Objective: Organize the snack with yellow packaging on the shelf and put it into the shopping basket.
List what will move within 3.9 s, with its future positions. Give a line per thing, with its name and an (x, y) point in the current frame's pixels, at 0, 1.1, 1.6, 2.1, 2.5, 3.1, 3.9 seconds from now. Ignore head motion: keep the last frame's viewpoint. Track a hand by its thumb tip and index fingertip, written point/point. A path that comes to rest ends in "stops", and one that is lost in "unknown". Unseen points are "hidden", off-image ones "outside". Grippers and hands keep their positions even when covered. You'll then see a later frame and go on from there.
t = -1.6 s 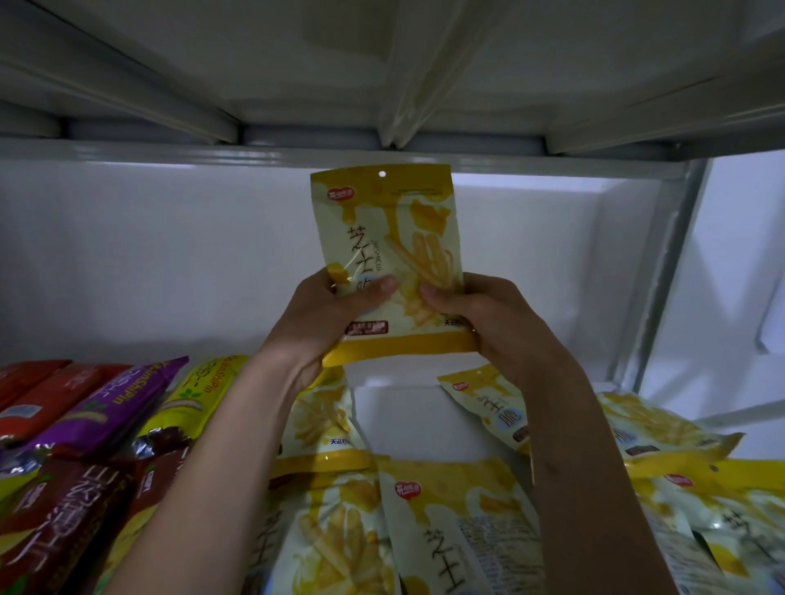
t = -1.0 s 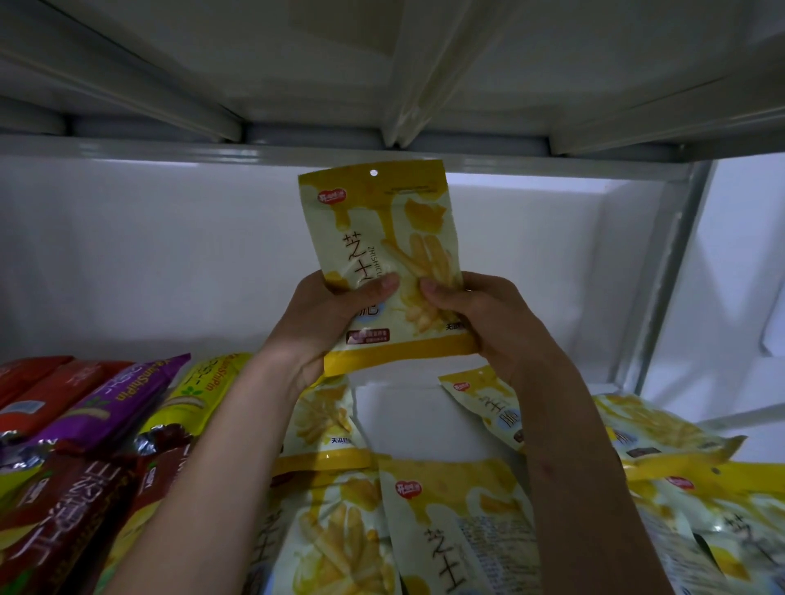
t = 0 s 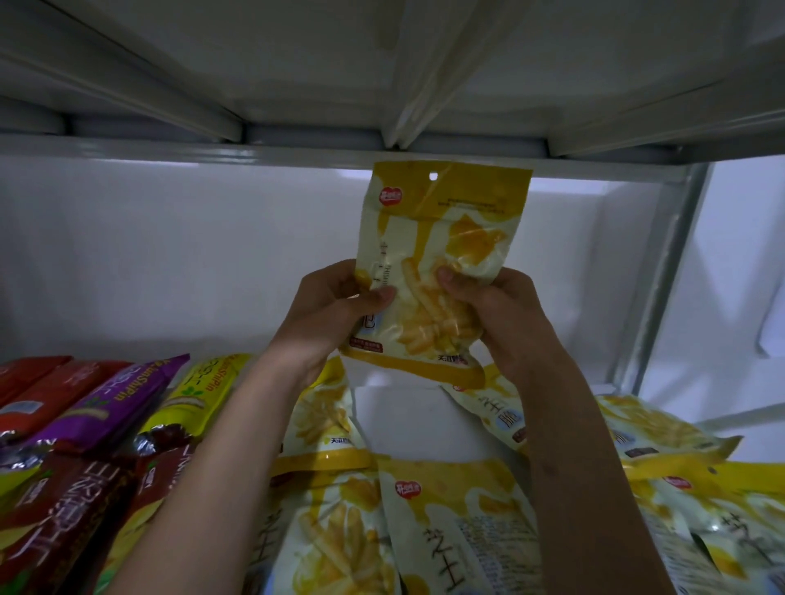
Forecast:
yellow cheese snack bag: (430, 267) (401, 266) (388, 252) (433, 243) (413, 242) (417, 240) (409, 253)
left hand: (392, 295)/(389, 278) (380, 270)/(386, 269) (367, 244)/(382, 264) (382, 277)/(393, 287) (375, 261)/(384, 265) (397, 286)/(398, 271) (384, 279)/(392, 272)
right hand: (437, 273)/(436, 269) (428, 295)/(426, 289) (389, 281)/(397, 281) (451, 271)/(432, 270) (428, 273)/(422, 271) (431, 282)/(425, 274) (425, 280)/(423, 265)

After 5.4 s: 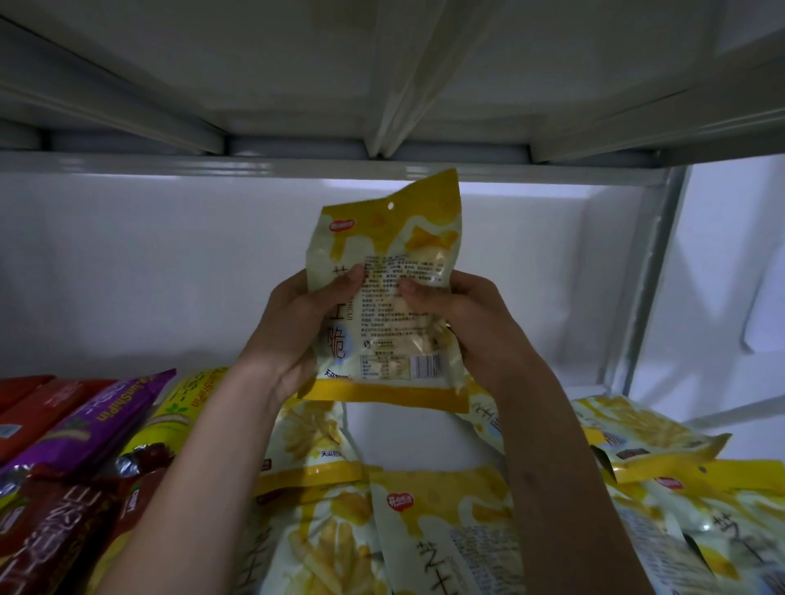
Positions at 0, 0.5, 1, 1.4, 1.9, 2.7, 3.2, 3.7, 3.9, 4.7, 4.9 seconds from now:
yellow cheese snack bag: (385, 298) (401, 300) (408, 284) (403, 266) (390, 260) (394, 283) (410, 347) (407, 400) (408, 419) (451, 443) (451, 443)
left hand: (359, 278)/(370, 274) (369, 296)/(384, 287) (393, 314)/(388, 296) (387, 326)/(392, 297) (387, 328)/(387, 289) (375, 292)/(380, 289) (400, 351)/(383, 364) (400, 403)/(357, 404) (394, 409)/(354, 398) (436, 427)/(409, 432) (439, 458)/(406, 469)
right hand: (401, 290)/(397, 285) (413, 277)/(408, 282) (416, 294)/(416, 283) (406, 301)/(407, 289) (392, 304)/(403, 297) (412, 300)/(411, 297) (413, 340)/(443, 344) (412, 396)/(443, 399) (410, 373)/(445, 387) (486, 441)/(551, 464) (483, 479)/(545, 479)

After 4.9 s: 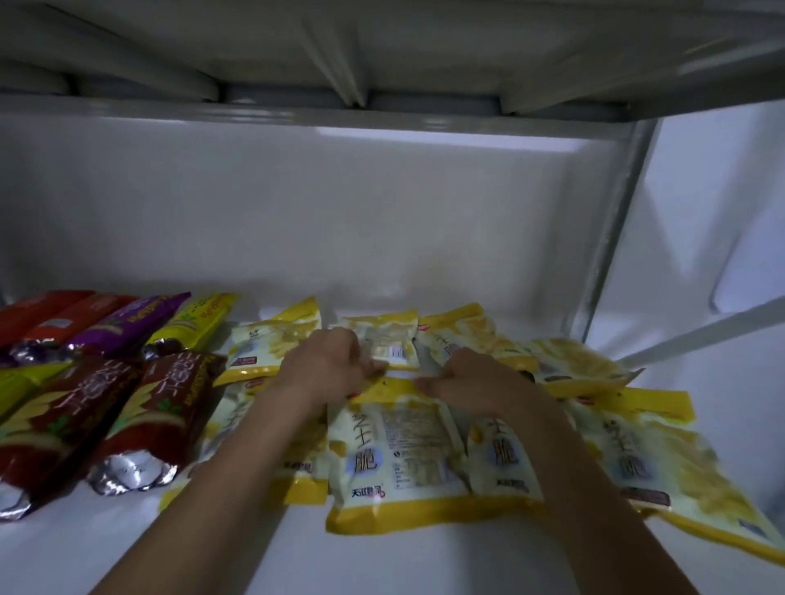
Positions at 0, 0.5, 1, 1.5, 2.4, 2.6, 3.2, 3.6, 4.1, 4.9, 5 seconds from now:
yellow cheese snack bag: (400, 454) (391, 444) (381, 437) (371, 325) (399, 245) (393, 229) (404, 233) (410, 251) (399, 240) (410, 220) (411, 217)
left hand: (381, 362)/(356, 369) (370, 392)/(339, 373) (361, 384)/(338, 354) (329, 296)/(325, 270) (378, 225)/(386, 237) (378, 239)/(380, 230) (388, 262)/(396, 251) (389, 282)/(395, 267) (393, 263)/(396, 262) (393, 257)/(400, 258) (394, 259)/(399, 253)
right hand: (411, 377)/(455, 377) (409, 392)/(433, 385) (414, 383)/(438, 405) (405, 334)/(394, 328) (414, 238)/(412, 246) (416, 226)/(409, 227) (411, 247)/(410, 232) (421, 275)/(420, 258) (427, 262)/(425, 257) (425, 248)/(427, 236) (421, 247)/(421, 240)

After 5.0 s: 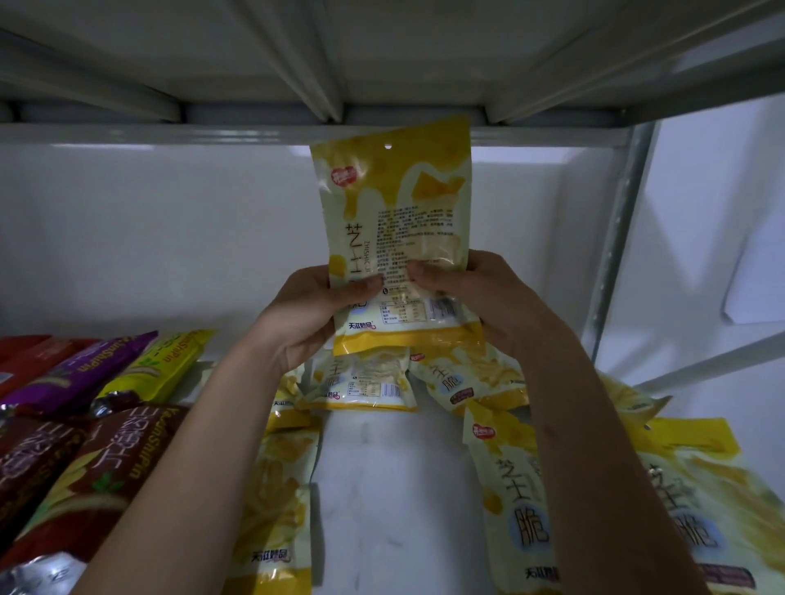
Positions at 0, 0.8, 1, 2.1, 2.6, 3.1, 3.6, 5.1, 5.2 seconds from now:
yellow cheese snack bag: (397, 238) (392, 238) (408, 241) (405, 231) (405, 234) (401, 232) (400, 241) (406, 285) (402, 289)
left hand: (378, 288)/(384, 280) (389, 286)/(392, 270) (394, 291)/(397, 277) (392, 295)/(391, 280) (392, 288)/(391, 278) (377, 262)/(384, 263) (379, 267)/(386, 261) (373, 243)/(387, 252) (362, 235)/(377, 244)
right hand: (408, 273)/(409, 264) (409, 277)/(405, 259) (413, 267)/(416, 257) (414, 285)/(416, 278) (411, 300)/(411, 281) (415, 283)/(412, 273) (417, 277)/(411, 263) (437, 238)/(433, 234) (434, 236)/(429, 231)

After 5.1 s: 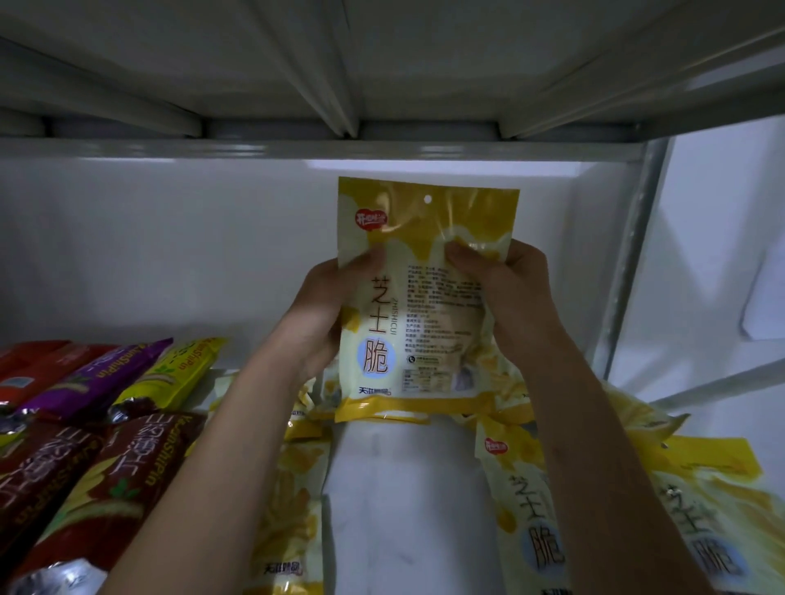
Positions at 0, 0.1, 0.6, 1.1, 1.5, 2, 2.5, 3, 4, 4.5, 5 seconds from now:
yellow cheese snack bag: (420, 298) (416, 302) (432, 274) (406, 271) (408, 263) (406, 273) (411, 272) (422, 275) (411, 300) (413, 275) (414, 258)
left hand: (388, 257)/(401, 265) (378, 248)/(391, 257) (408, 264)/(389, 246) (406, 303)/(415, 283) (379, 294)/(393, 277) (382, 295)/(385, 284) (392, 291)/(397, 278) (401, 290)/(405, 277) (378, 257)/(382, 248) (413, 294)/(414, 281) (406, 290)/(398, 273)
right hand: (451, 252)/(447, 248) (449, 251)/(443, 245) (442, 254)/(443, 261) (437, 285)/(429, 266) (421, 293)/(422, 274) (424, 285)/(418, 281) (434, 274)/(423, 268) (439, 275)/(428, 267) (431, 282)/(421, 270) (444, 286)/(433, 284) (438, 292)/(426, 285)

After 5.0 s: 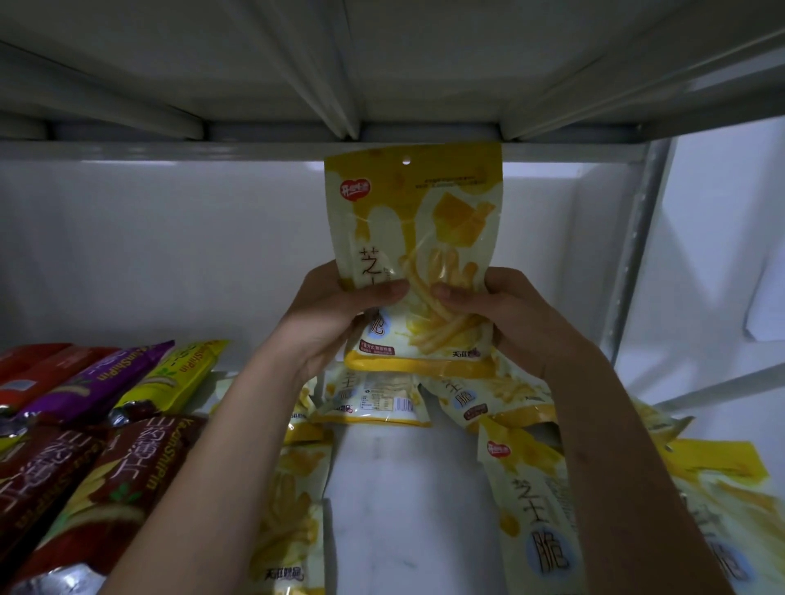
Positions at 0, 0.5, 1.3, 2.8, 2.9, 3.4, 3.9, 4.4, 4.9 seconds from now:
yellow cheese snack bag: (416, 260) (435, 263) (423, 267) (427, 246) (431, 248) (435, 248) (430, 236) (417, 240) (431, 234)
left hand: (408, 292)/(399, 275) (413, 282)/(408, 281) (408, 305)/(408, 286) (406, 294)/(404, 286) (409, 291)/(407, 281) (414, 286)/(410, 274) (414, 283)/(407, 266) (404, 268)/(404, 265) (409, 276)/(408, 258)
right hand: (440, 294)/(427, 287) (440, 293)/(432, 286) (444, 279)/(439, 290) (431, 307)/(434, 293) (435, 309)/(434, 293) (441, 283)/(435, 282) (444, 280)/(438, 277) (435, 279)/(435, 262) (448, 270)/(437, 268)

